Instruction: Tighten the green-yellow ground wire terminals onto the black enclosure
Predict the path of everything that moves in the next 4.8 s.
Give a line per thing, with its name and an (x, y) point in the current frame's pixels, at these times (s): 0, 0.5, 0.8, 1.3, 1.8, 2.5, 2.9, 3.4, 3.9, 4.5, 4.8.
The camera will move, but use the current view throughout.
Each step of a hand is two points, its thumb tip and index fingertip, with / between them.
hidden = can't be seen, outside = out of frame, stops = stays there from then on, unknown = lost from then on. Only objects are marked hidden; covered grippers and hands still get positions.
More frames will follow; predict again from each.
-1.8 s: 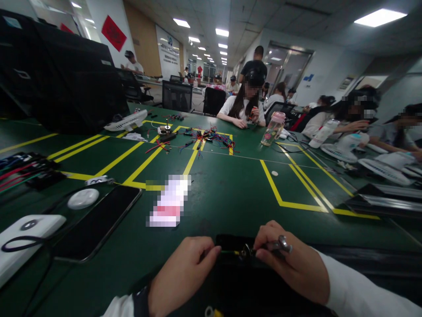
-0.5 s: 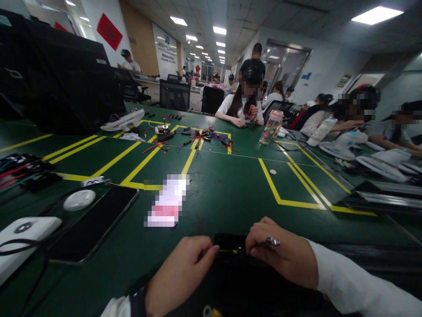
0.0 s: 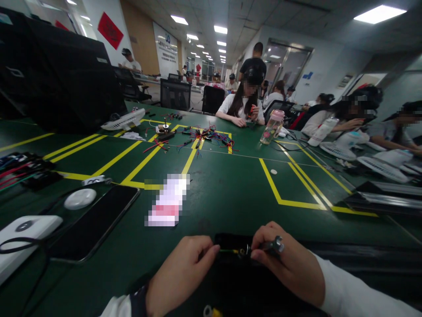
silver open-end wrench: (266, 247) (262, 251) (261, 247) (261, 245) (267, 249) (264, 245) (267, 241) (295, 269) (287, 262) (284, 257) (285, 255)
right hand: (254, 249)/(255, 255) (248, 249)/(251, 258) (249, 248)/(250, 257) (249, 248)/(250, 258) (253, 250)/(254, 257) (251, 248)/(252, 255) (255, 242)/(255, 250) (278, 267)/(277, 277) (274, 258)/(270, 264) (271, 256)/(265, 258) (271, 254)/(266, 254)

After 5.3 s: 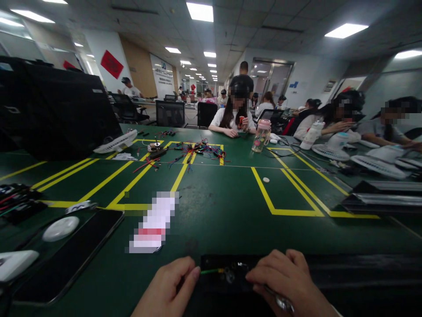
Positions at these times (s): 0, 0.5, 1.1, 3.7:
silver open-end wrench: (272, 292) (284, 287) outside hidden
left hand: (200, 267)/(194, 290) (199, 264)/(194, 285) (197, 263)/(195, 274) outside
right hand: (256, 285)/(245, 285) (273, 281)/(266, 285) outside unknown

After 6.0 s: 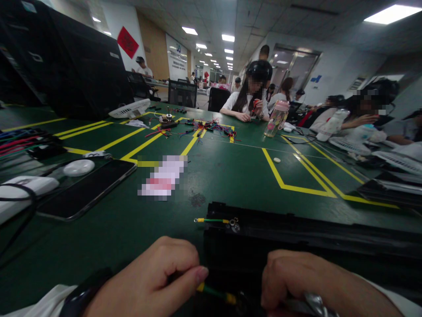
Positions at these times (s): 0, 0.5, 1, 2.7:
silver open-end wrench: (305, 306) (305, 295) (303, 298) (301, 310)
right hand: (264, 305)/outside (274, 308)/(281, 306) (272, 309)/outside (281, 308)/outside

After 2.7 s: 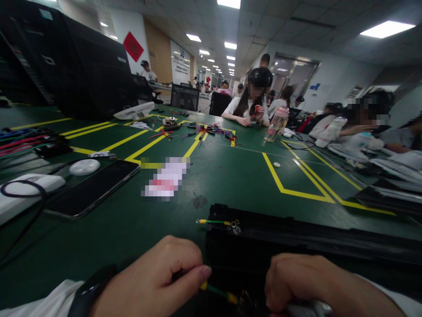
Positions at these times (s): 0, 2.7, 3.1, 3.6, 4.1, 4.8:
silver open-end wrench: (300, 309) hidden (268, 289) hidden hidden (254, 261)

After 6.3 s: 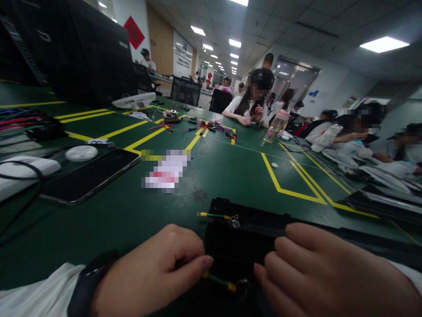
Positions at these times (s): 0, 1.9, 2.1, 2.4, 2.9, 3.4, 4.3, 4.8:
silver open-end wrench: hidden hidden (254, 293) (258, 292) (264, 290) (258, 293) (265, 289) (268, 287)
left hand: (209, 257)/(193, 277) (208, 260)/(191, 278) (208, 258)/(192, 277) (209, 260)/(189, 280) (203, 277)/(192, 289) (205, 271)/(190, 289) (206, 272)/(191, 286) (205, 265)/(186, 279)

